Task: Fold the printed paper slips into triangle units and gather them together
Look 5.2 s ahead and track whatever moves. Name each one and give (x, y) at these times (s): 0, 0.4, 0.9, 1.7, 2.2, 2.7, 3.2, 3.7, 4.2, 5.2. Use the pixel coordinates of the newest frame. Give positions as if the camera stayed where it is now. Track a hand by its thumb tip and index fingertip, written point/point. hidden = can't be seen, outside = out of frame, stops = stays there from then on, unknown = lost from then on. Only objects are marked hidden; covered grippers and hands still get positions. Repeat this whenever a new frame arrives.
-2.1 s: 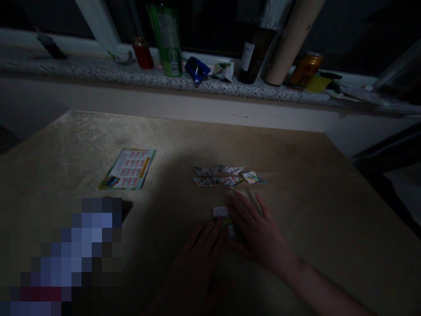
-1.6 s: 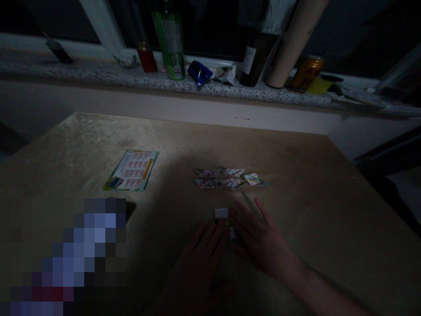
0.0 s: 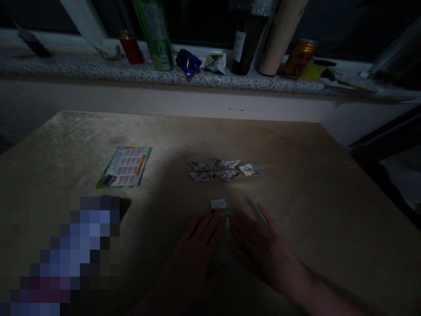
green and white printed paper slip: (222, 212) (222, 213) (221, 217) (228, 220) (226, 220) (224, 214) (224, 214) (223, 211) (221, 210) (220, 210)
left hand: (229, 269)/(229, 223) (225, 265)/(229, 223) (217, 238)/(222, 210) (220, 229)/(226, 227) (210, 224)/(221, 228) (207, 214)/(219, 211) (214, 258)/(225, 222) (216, 267)/(226, 224) (218, 271)/(229, 228) (220, 272)/(227, 224)
right hand: (235, 248)/(225, 230) (237, 224)/(225, 212) (232, 224)/(221, 210) (235, 231)/(225, 217) (240, 225)/(231, 227) unknown

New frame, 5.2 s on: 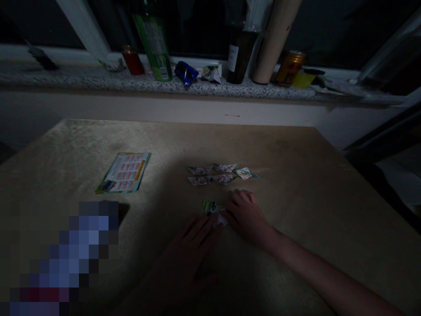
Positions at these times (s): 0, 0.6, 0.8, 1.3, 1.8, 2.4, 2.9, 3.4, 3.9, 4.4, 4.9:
right hand: (223, 212)/(226, 212) (223, 211)/(226, 211) (223, 211)/(226, 211) (224, 210)/(225, 208) (229, 244)/(225, 228) (232, 238)/(228, 221) (237, 230)/(233, 218) (239, 228)/(235, 216) (231, 240)/(228, 223) (229, 245)/(225, 229) (231, 242)/(223, 226)

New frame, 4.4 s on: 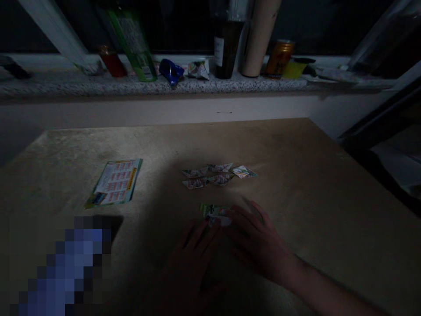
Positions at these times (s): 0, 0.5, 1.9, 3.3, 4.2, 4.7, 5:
green and white printed paper slip: (217, 215) (216, 217) (218, 217) (219, 222) (225, 226) stops
left hand: (222, 282)/(223, 232) (218, 283)/(222, 240) (217, 278)/(222, 238) (212, 234)/(217, 211) (220, 243)/(227, 221) stops
right hand: (230, 250)/(225, 233) (232, 247)/(223, 230) (236, 242)/(227, 228) (235, 278)/(216, 253) (239, 235)/(228, 224) stops

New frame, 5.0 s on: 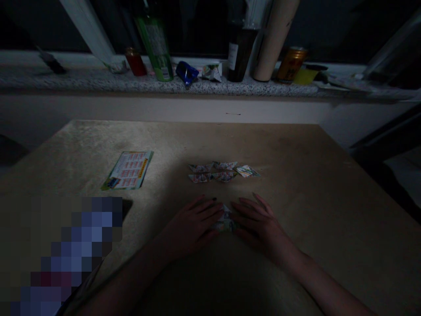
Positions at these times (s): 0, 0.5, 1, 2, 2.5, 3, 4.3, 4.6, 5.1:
left hand: (218, 232)/(227, 215) (220, 229)/(227, 215) (221, 229)/(227, 215) (218, 217)/(226, 199) (230, 255)/(229, 219) (235, 273)/(228, 227) (232, 270)/(224, 223) stops
right hand: (238, 229)/(228, 217) (238, 225)/(229, 217) (239, 227)/(241, 230) (222, 217)/(222, 212) (223, 213)/(220, 209) (225, 213)/(223, 214) (230, 233)/(223, 217) (232, 243)/(225, 219) (242, 236)/(235, 221)

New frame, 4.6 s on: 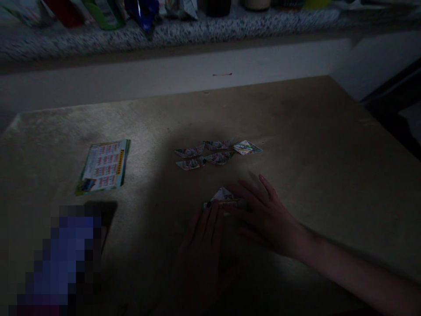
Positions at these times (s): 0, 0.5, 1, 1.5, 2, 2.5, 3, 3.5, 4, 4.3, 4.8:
left hand: (240, 259)/(224, 212) (239, 257)/(224, 211) (233, 253)/(223, 211) (230, 259)/(219, 212) (236, 250)/(222, 210) (223, 254)/(219, 213) (225, 214)/(224, 187) (226, 216)/(220, 185) (220, 206)/(222, 187) (215, 206)/(221, 192) (214, 215)/(231, 203)
right hand: (235, 232)/(225, 208) (245, 223)/(237, 208) (254, 216)/(244, 208) (246, 226)/(235, 208) (236, 247)/(224, 209) (238, 238)/(225, 209) (239, 235)/(224, 210) (231, 205)/(221, 188) (234, 205)/(223, 192) (237, 200)/(234, 200) (242, 195)/(241, 196)

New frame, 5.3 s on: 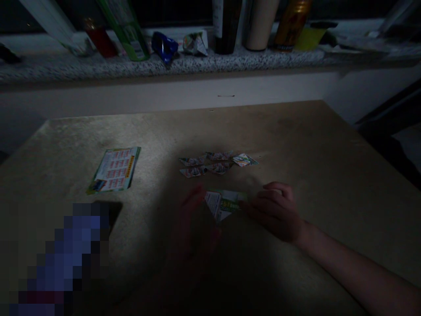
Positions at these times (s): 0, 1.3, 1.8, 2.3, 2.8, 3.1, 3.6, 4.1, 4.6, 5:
green and white printed paper slip: (223, 205) (220, 205) (219, 208) (220, 212) (222, 214) (226, 215) (222, 215) (224, 216) (233, 213) (238, 211)
left hand: (213, 227)/(205, 194) (229, 211)/(229, 217) (234, 217)/(232, 225) (227, 215)/(227, 227) (230, 219)/(232, 229) (225, 209)/(228, 227) (234, 219)/(231, 223) (239, 226)/(234, 237) (240, 230)/(233, 252) (224, 212)/(219, 234)
right hand: (248, 207)/(241, 213) (235, 223)/(240, 223) (237, 214)/(236, 232) (238, 207)/(237, 227) (237, 202)/(237, 229) (240, 199)/(241, 223) (233, 204)/(242, 229) (233, 204)/(230, 225) (229, 212)/(224, 225) (230, 209)/(224, 210)

